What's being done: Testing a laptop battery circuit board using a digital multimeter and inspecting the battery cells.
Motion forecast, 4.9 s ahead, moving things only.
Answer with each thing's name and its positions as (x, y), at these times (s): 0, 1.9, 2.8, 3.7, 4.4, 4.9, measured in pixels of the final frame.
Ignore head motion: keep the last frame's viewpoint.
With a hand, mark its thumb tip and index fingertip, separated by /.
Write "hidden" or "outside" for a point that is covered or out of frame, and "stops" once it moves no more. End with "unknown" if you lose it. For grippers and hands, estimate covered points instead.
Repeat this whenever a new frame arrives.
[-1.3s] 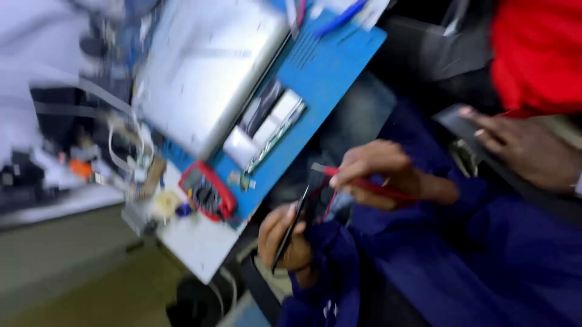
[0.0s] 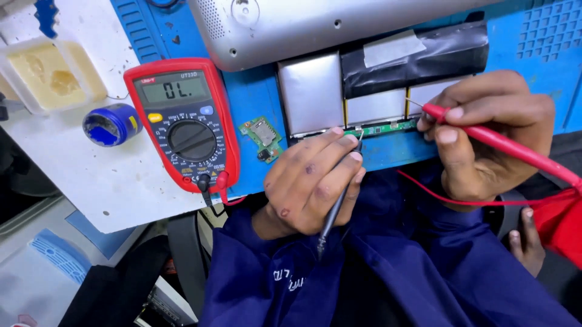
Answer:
red multimeter probe: (496, 141) (511, 171) (449, 138) stops
black multimeter probe: (336, 205) (334, 193) (334, 191) stops
left hand: (358, 170)/(359, 156) (355, 151)/(348, 146) (352, 148)/(347, 143) stops
right hand: (443, 125)/(449, 118) (511, 140)/(504, 151) (405, 120)/(405, 125) stops

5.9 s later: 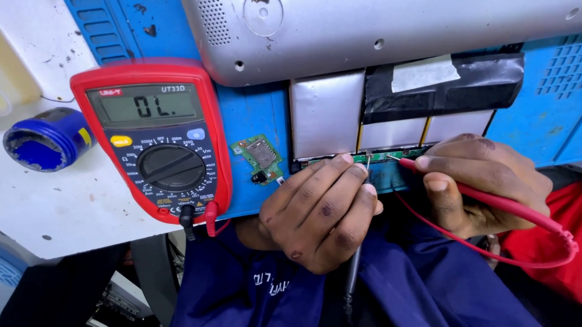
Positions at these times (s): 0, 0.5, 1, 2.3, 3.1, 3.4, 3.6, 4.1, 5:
red multimeter probe: (470, 192) (471, 191) (466, 193) (466, 194) (467, 194) (467, 197) (470, 200) (466, 197) (455, 202)
black multimeter probe: (356, 249) (357, 248) (359, 253) (355, 259) (357, 259) (356, 258) (358, 257) (358, 256) (344, 270)
left hand: (381, 202)/(370, 191) (382, 203)/(373, 194) (380, 207)/(370, 197) (376, 220)/(368, 205) (378, 217)/(370, 204) (380, 215)/(370, 204) (381, 216)/(371, 202) (384, 217)/(373, 202) (375, 262)/(372, 247)
right hand: (430, 166)/(421, 166) (431, 167)/(421, 166) (425, 171)/(419, 166) (431, 183)/(435, 166) (433, 183)/(435, 163) (428, 178)/(425, 173) (435, 179)/(434, 176) (429, 189)/(422, 173) (414, 186)/(408, 193)

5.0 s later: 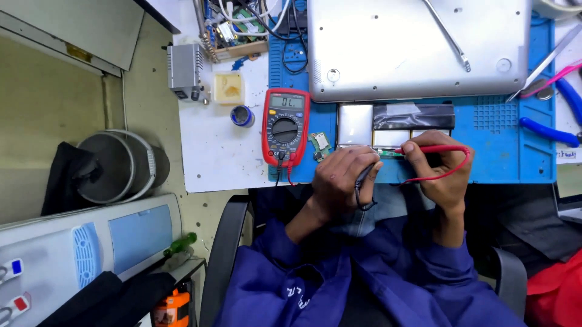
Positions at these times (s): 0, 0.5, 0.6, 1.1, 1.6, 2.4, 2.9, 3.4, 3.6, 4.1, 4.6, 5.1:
red multimeter probe: (433, 149) (433, 153) (432, 152) (438, 149) (461, 171) (480, 180) (481, 198) (470, 140) (465, 144) (481, 155) (477, 151) (476, 141)
black multimeter probe: (364, 174) (364, 175) (364, 173) (368, 161) (369, 156) (372, 168) (398, 214) (367, 158) (365, 156) (370, 157) (373, 151) (367, 151)
left hand: (381, 162)/(380, 156) (379, 159)/(379, 154) (379, 154)/(379, 149) (379, 141)/(381, 139) (381, 136)/(382, 135) (387, 149)/(389, 145) (424, 200)/(420, 193) (385, 144)/(386, 138) (384, 140)/(386, 136) (390, 146)/(390, 142) (392, 137)/(392, 135) (385, 140)/(386, 135)
right hand: (406, 139)/(406, 149) (408, 142)/(409, 152) (409, 140)/(408, 147) (412, 137)/(413, 145) (447, 170)/(463, 163) (464, 171)/(485, 168) (460, 194)/(461, 183) (445, 132)/(451, 130) (442, 140)/(443, 138) (454, 150)/(452, 149) (450, 146)/(448, 144) (453, 136)/(455, 134)

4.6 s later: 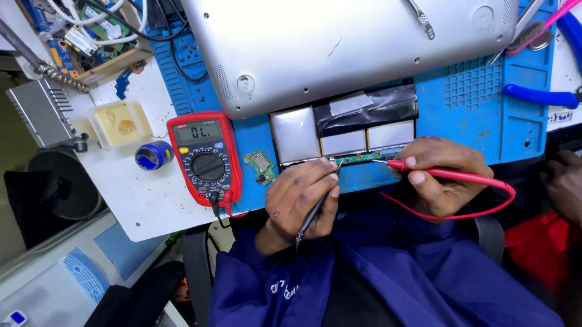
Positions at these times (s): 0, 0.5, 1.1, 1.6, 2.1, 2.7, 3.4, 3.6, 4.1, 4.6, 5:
red multimeter probe: (444, 174) (441, 168) (434, 222) (406, 189) (419, 201) (408, 171) stops
black multimeter probe: (316, 209) (309, 210) (315, 223) (322, 219) (309, 207) stops
left hand: (336, 188)/(337, 179) (328, 192)/(330, 181) (340, 198)/(342, 189) (339, 195)/(342, 185) (324, 181)/(327, 176) stops
right hand: (411, 168)/(410, 162) (413, 162)/(417, 153) (396, 214)/(396, 208) (374, 175)/(378, 171) (391, 185)/(397, 178) (380, 162)/(377, 159) stops

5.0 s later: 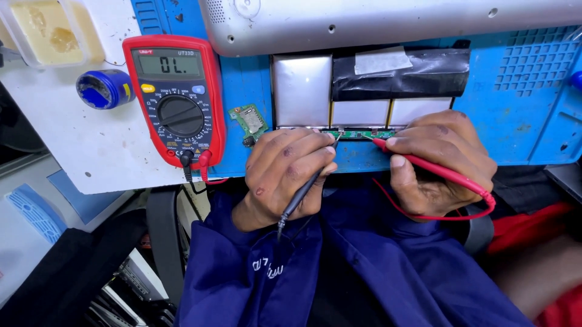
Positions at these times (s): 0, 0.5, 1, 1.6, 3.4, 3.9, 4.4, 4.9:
red multimeter probe: (427, 166) (427, 166) (428, 167) (402, 186) (408, 184) (419, 189) (436, 172) (415, 166)
right hand: (395, 150)/(390, 144) (395, 150)/(390, 144) (396, 150)/(392, 146) (378, 170)/(377, 156) (384, 168)/(384, 157) (397, 174)/(395, 165) (405, 158)/(406, 152) (385, 150)/(386, 145)

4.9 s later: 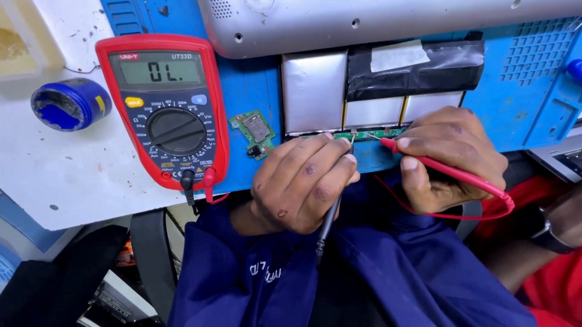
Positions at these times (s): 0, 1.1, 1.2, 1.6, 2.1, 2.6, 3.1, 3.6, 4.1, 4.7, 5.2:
black multimeter probe: (333, 207) (333, 209) (333, 209) (333, 209) (332, 209) (333, 209) (334, 209) (334, 211) (334, 211) (335, 213) (327, 219)
left hand: (358, 168)/(352, 161) (357, 171)/(352, 161) (356, 171)/(352, 161) (356, 170)/(352, 161) (356, 170)/(352, 162) (355, 170)/(352, 161) (357, 172)/(353, 162) (358, 172)/(354, 163) (358, 172)/(354, 163) (359, 174)/(356, 165) (355, 199)/(353, 180)
right hand: (408, 152)/(403, 145) (407, 151)/(405, 145) (407, 151)/(405, 145) (406, 151)/(404, 145) (408, 150)/(404, 146) (408, 152)/(404, 147) (408, 150)/(404, 146) (408, 151)/(406, 147) (409, 151)/(407, 146) (410, 154)/(406, 147) (398, 162)/(394, 152)

